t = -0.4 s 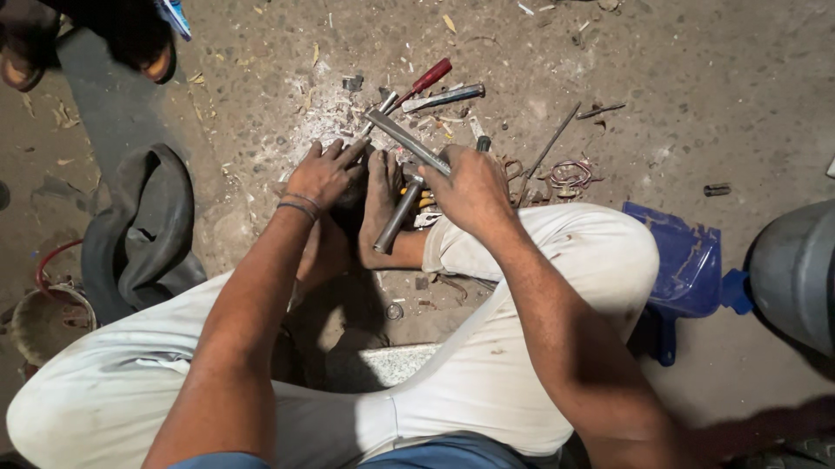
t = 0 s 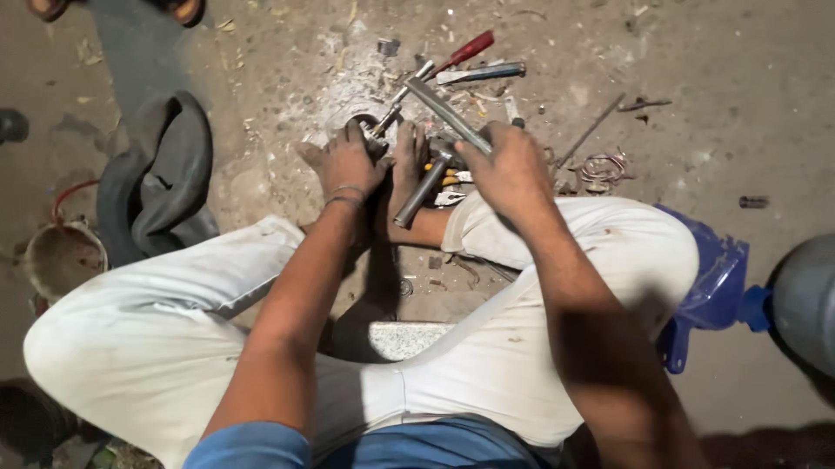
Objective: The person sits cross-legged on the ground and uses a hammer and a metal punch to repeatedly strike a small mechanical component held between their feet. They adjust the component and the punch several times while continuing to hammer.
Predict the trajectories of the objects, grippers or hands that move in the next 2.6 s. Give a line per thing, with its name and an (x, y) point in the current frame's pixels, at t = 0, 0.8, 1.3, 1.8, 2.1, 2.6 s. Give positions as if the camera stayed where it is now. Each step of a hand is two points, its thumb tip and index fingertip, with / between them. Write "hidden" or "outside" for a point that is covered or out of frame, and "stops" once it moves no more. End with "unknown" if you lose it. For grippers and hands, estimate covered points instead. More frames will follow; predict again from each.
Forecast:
metal punch bar: (453, 119) (458, 120) (459, 129) (446, 150) (368, 97) (322, 152)
left hand: (386, 163)/(351, 128) (362, 146)/(365, 121) (375, 153)/(358, 108) (421, 129)/(421, 118) (358, 99)/(371, 86) (346, 142)/(343, 135)
right hand: (460, 146)/(484, 147) (466, 147)/(489, 143) (468, 152)/(489, 146) (433, 165)/(447, 145) (480, 115)/(482, 116) (444, 144)/(453, 151)

